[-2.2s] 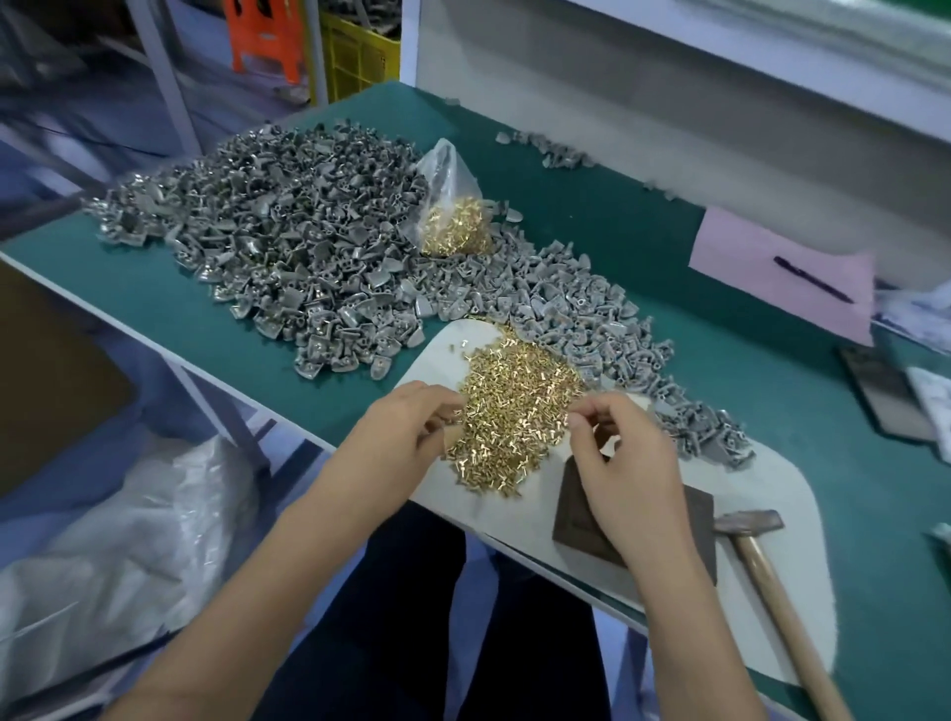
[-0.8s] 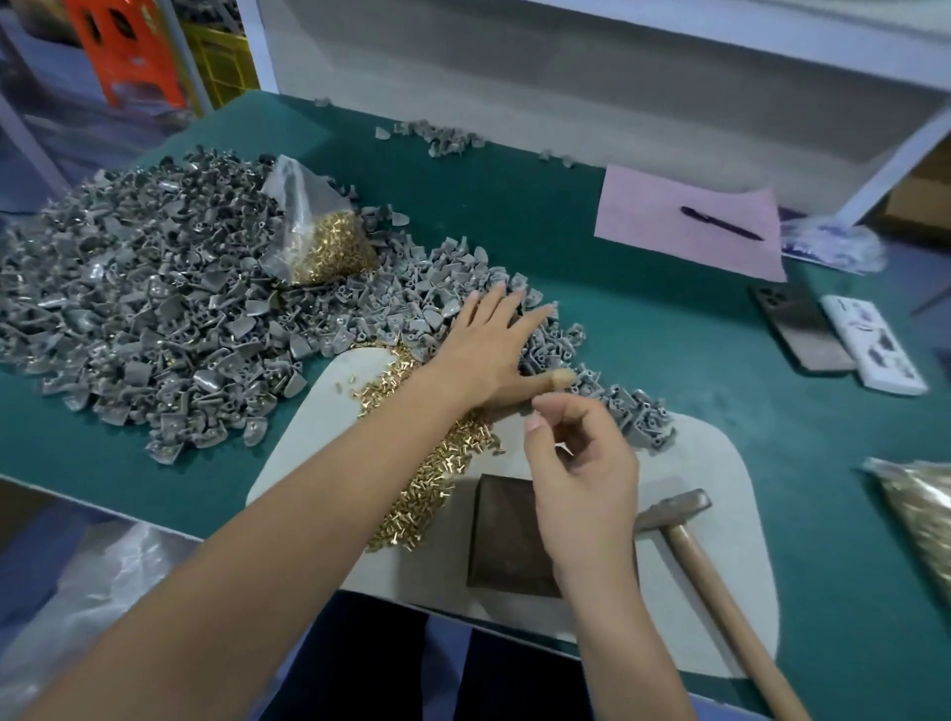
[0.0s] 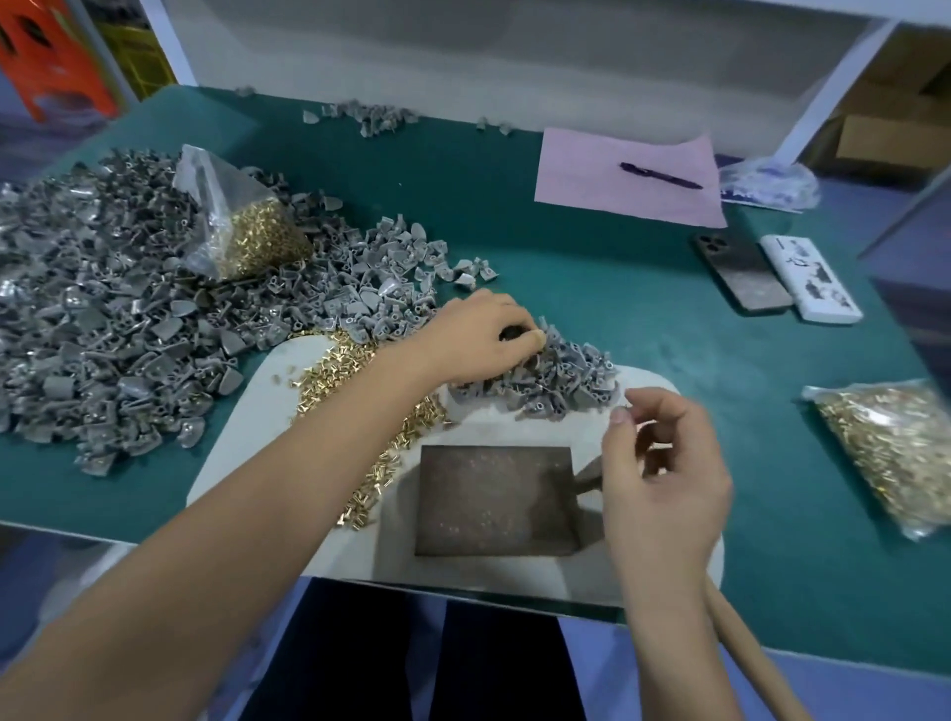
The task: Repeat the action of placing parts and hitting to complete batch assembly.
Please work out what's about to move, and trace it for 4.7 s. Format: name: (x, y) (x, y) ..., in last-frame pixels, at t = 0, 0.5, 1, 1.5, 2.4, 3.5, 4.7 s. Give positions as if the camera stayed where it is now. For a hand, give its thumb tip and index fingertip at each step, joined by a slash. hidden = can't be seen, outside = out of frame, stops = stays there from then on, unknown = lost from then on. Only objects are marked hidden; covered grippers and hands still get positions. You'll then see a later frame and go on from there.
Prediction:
wooden-handled hammer: (724, 617) (724, 617) (724, 617) (724, 617) (724, 617) (724, 617) (640, 503)
bunch of grey plastic parts: (550, 375) (565, 399) (587, 382) (566, 399) (510, 387) stops
small grey plastic part: hidden hidden hidden (595, 398) (500, 501) (484, 497) (500, 502)
left hand: (543, 333)/(532, 341) (621, 362)/(612, 327) (634, 404)/(622, 372) (609, 406)/(615, 395) (492, 504)/(493, 484) (488, 500)/(478, 490) (487, 494)/(479, 492)
right hand: (623, 414)/(627, 401) (640, 459)/(635, 446) (629, 458)/(631, 447) (641, 462)/(656, 438) (529, 491)/(519, 491) (503, 489)/(498, 493) (626, 512)/(648, 488)

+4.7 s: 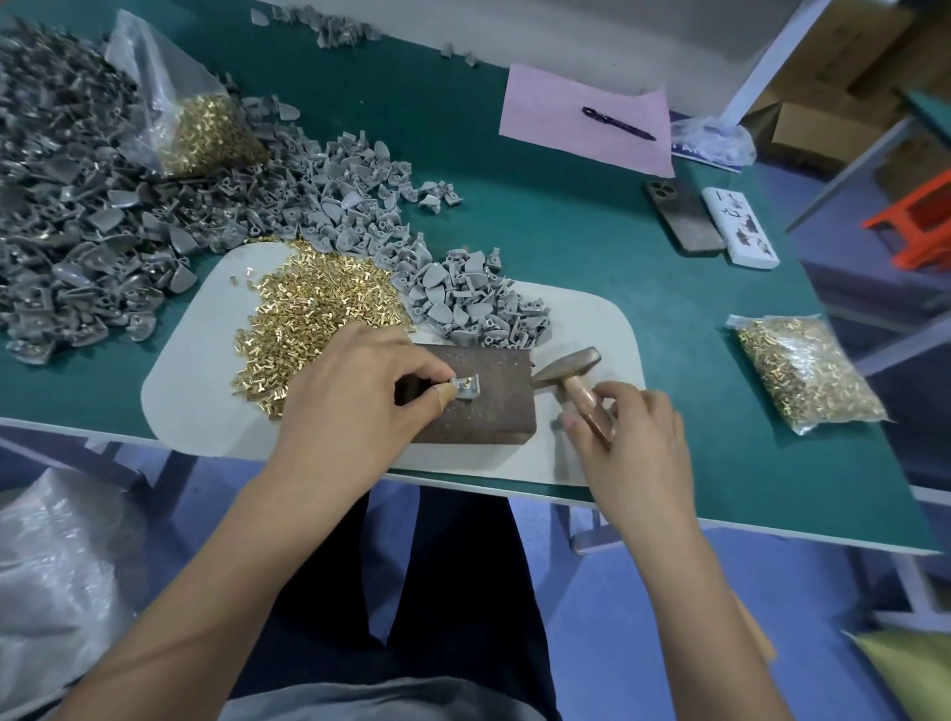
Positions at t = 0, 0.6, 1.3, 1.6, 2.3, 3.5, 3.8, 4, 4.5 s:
wooden-handled hammer: (587, 404) (543, 361) (552, 342) (574, 341) (601, 370) (626, 429) stops
left hand: (453, 381)/(446, 379) (458, 376)/(453, 372) (460, 377)/(459, 367) (463, 378)/(459, 367) (440, 382)/(438, 380) (161, 356)/(157, 352) (182, 377)/(203, 359) (187, 365)/(192, 365) (180, 374)/(190, 365)
right hand: (575, 411)/(594, 393) (557, 369)/(536, 362) (557, 371)/(544, 333) (575, 370)/(564, 334) (621, 415)/(612, 366) (214, 365)/(229, 360) (237, 356)/(231, 366) (234, 342)/(215, 329) (241, 337)/(234, 334)

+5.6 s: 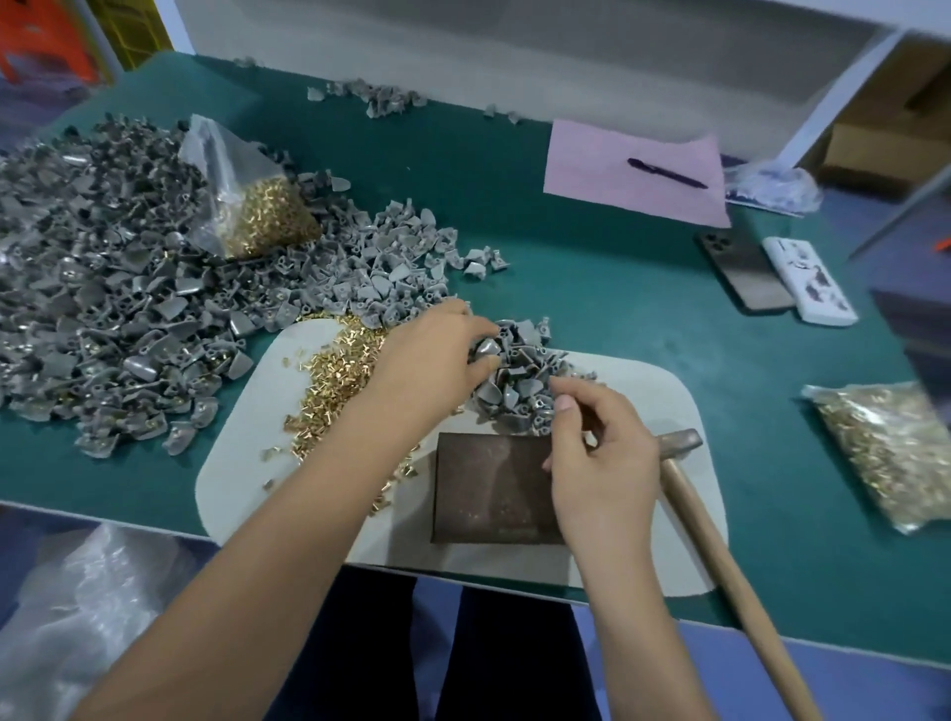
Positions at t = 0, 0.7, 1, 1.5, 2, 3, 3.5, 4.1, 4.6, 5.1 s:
wooden-handled hammer: (710, 543) (710, 543) (710, 543) (710, 543) (710, 543) (710, 543) (710, 543) (710, 543) (662, 467) (606, 493)
small grey plastic part: (486, 349) (499, 382) (497, 468) (486, 490) (503, 495) (482, 490) (484, 490) (529, 498) (537, 484) (538, 484)
left hand: (501, 350)/(498, 319) (498, 392)/(510, 360) (495, 482)/(501, 454) (460, 491)/(514, 467) (507, 494)/(503, 489) (478, 493)/(483, 495) (479, 493)/(485, 493) (517, 497)/(515, 489) (529, 479)/(523, 472) (526, 484)/(527, 464)
right hand: (566, 399)/(552, 379) (559, 398)/(550, 384) (564, 445)/(560, 438) (541, 481)/(535, 479) (549, 480)/(545, 483) (499, 477)/(485, 479) (499, 483)/(483, 488) (651, 463)/(640, 445) (677, 468)/(648, 498) (620, 496)/(607, 455)

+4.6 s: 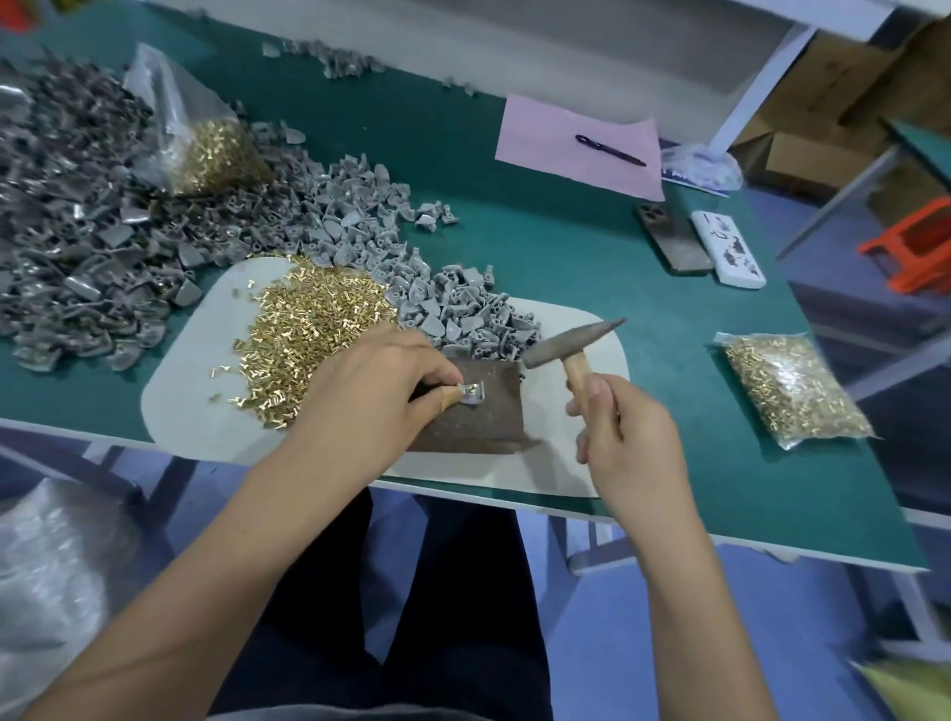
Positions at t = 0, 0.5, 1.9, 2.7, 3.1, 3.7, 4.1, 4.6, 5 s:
wooden-handled hammer: (578, 372) (525, 374) (565, 377) (618, 486) stops
small grey plastic part: (471, 392) (473, 393) (468, 396) (172, 366) (99, 317) hidden hidden hidden hidden
left hand: (464, 387)/(460, 383) (462, 392)/(464, 377) (462, 394)/(462, 380) (169, 378)/(157, 371) (95, 328)/(92, 312) (204, 392)/(210, 375) (220, 352)/(235, 350) (422, 367)/(421, 353) (430, 319)/(445, 306)
right hand: (594, 380)/(570, 409) (538, 389)/(530, 358) (565, 408)/(558, 376) (180, 359)/(172, 359) (113, 311)/(105, 310) (252, 314)/(245, 314) (253, 360)/(239, 342) (439, 380)/(431, 373) (471, 364)/(465, 361)

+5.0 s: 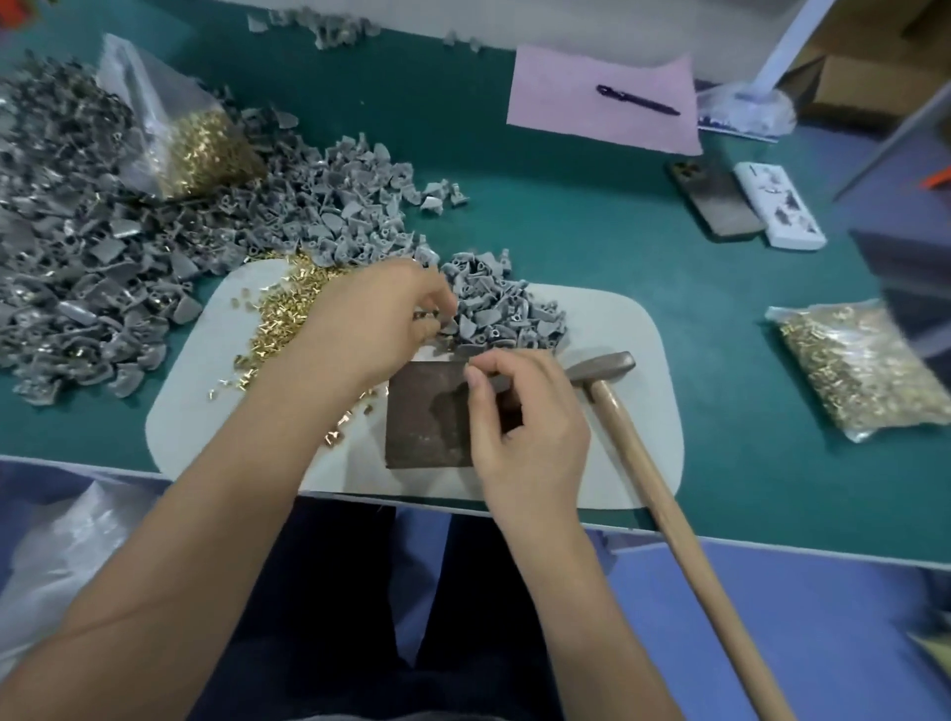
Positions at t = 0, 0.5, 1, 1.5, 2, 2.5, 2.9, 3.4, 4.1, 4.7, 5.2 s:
wooden-handled hammer: (654, 486) (654, 486) (654, 486) (654, 486) (654, 486) (654, 486) (654, 486) (654, 486) (608, 405) (554, 392) (570, 367)
small grey plastic part: (443, 317) (440, 329) (446, 390) (432, 409) (436, 405) (433, 416) (438, 415) (437, 416) (460, 412) (478, 405) (480, 404)
left hand: (439, 319)/(456, 303) (443, 304)/(449, 302) (444, 387)/(453, 378) (419, 406)/(468, 404) (457, 396)/(429, 394) (425, 422)/(435, 412) (422, 422)/(434, 419) (425, 420)/(439, 414) (447, 406)/(451, 401) (465, 400)/(467, 392) (463, 404)/(465, 388)
right hand: (486, 372)/(479, 369) (486, 375)/(481, 368) (532, 386)/(525, 381) (528, 402)/(524, 397) (506, 405)/(497, 403) (447, 422)/(442, 423) (448, 411)/(446, 416) (446, 401)/(441, 412) (595, 407)/(621, 391) (566, 397)/(548, 411) (582, 392)/(568, 362)

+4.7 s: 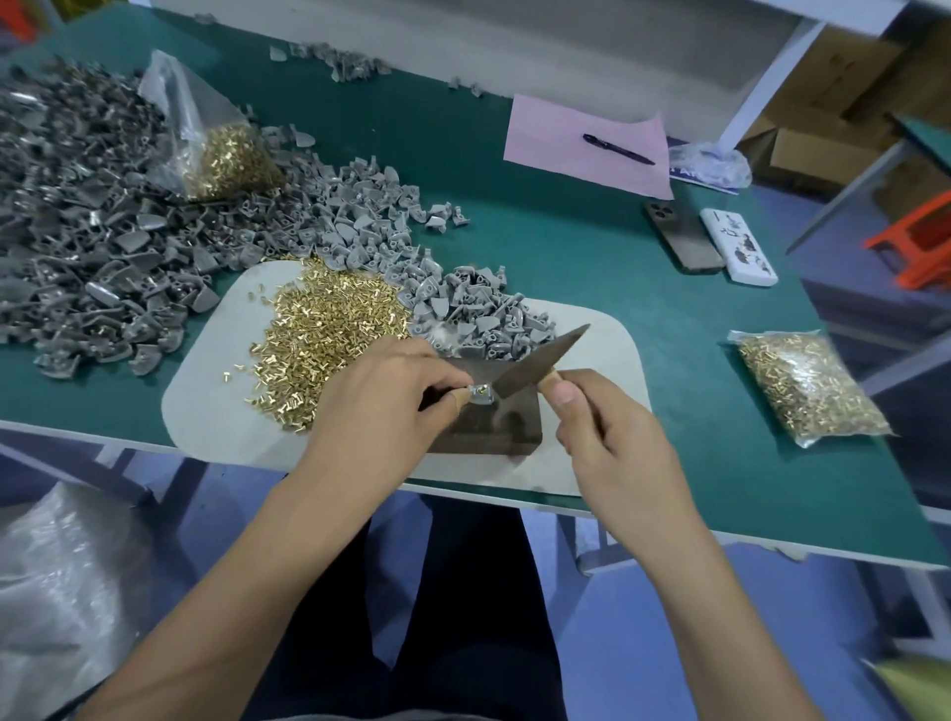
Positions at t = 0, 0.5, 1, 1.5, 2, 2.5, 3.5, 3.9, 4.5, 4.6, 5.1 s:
wooden-handled hammer: (550, 382) (563, 358) (547, 370) (540, 376) (615, 382) (640, 464) stops
small grey plastic part: (480, 394) (482, 394) (482, 394) (482, 395) (481, 395) (431, 387) (153, 367) hidden hidden hidden hidden
left hand: (469, 388)/(471, 382) (466, 393)/(469, 378) (467, 391)/(471, 376) (465, 389)/(471, 375) (473, 389)/(472, 378) (419, 388)/(427, 376) (144, 392)/(142, 385) (204, 379)/(218, 358) (320, 349)/(335, 350) (359, 349)/(372, 360) (464, 328)/(463, 319)
right hand: (562, 383)/(543, 399) (577, 376)/(563, 355) (562, 387)/(557, 360) (553, 388)/(548, 363) (624, 411)/(622, 370) (445, 384)/(443, 382) (148, 332)/(150, 342) (252, 331)/(247, 339) (331, 369)/(327, 346) (375, 367)/(373, 353) (520, 363)/(518, 362)

